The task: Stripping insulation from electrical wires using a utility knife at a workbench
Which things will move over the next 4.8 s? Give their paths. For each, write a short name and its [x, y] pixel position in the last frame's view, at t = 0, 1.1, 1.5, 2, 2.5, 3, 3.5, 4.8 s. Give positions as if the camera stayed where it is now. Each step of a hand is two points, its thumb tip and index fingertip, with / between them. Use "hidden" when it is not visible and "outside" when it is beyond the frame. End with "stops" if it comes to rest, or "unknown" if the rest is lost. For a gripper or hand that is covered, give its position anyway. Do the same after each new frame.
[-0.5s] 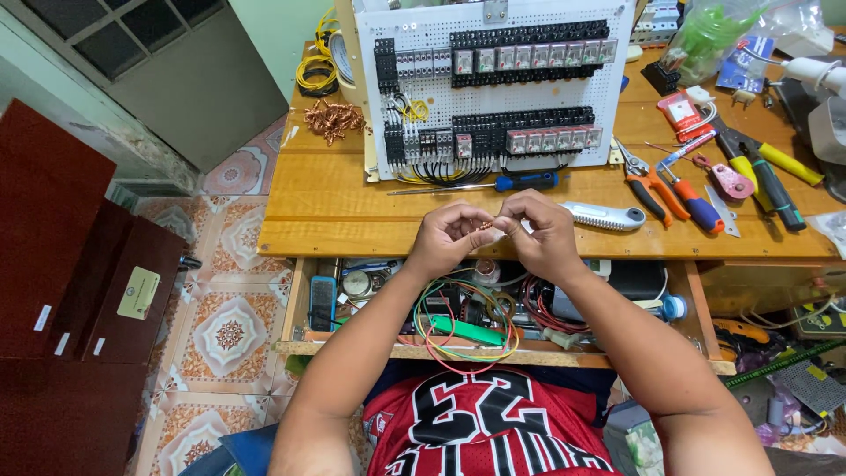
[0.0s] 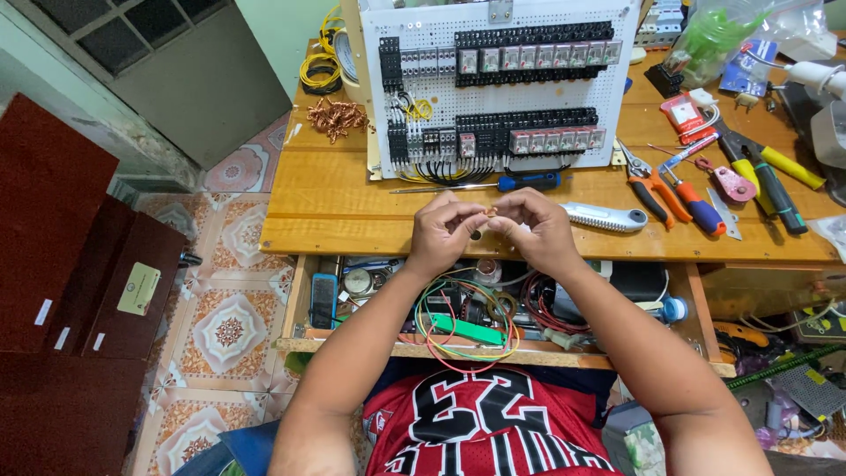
coil of yellow wire: [319, 70] [319, 70] [319, 70] [319, 70] [319, 70] [321, 65] [316, 63] [510, 189]
left hand: [486, 214]/[484, 207] [340, 100]/[340, 104] [274, 74]/[268, 50] [75, 220]/[68, 196] [80, 223]/[74, 211] [323, 79]/[322, 69] [294, 51]/[300, 56] [495, 198]/[488, 180]
right hand: [490, 218]/[495, 204] [497, 214]/[495, 210] [498, 216]/[497, 191] [497, 229]/[493, 219] [503, 213]/[497, 222] [498, 227]/[496, 232] [497, 232]/[495, 235] [536, 197]/[528, 201]

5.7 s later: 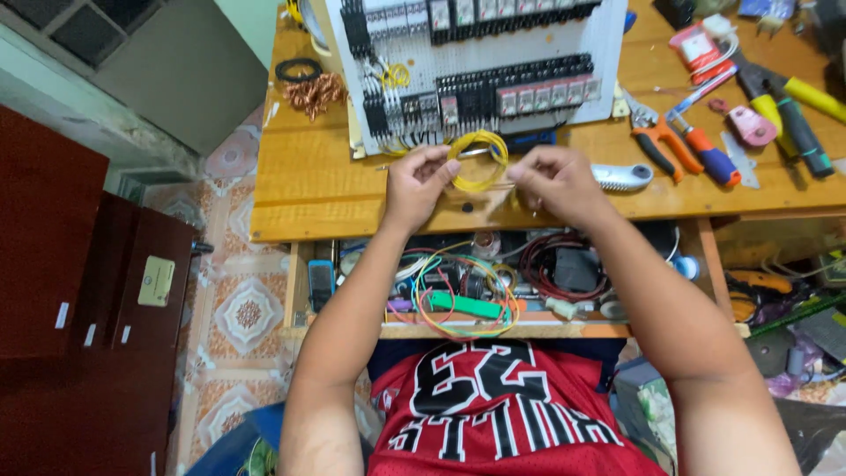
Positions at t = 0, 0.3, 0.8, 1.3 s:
coil of yellow wire: [477, 161] [481, 169] [491, 194] [479, 199]
left hand: [451, 161]/[449, 149] [464, 170]/[459, 160] [480, 190]/[482, 176] [468, 185]/[479, 174]
right hand: [509, 171]/[515, 180] [497, 181]/[508, 181] [490, 184]/[504, 182] [494, 199]/[499, 162]

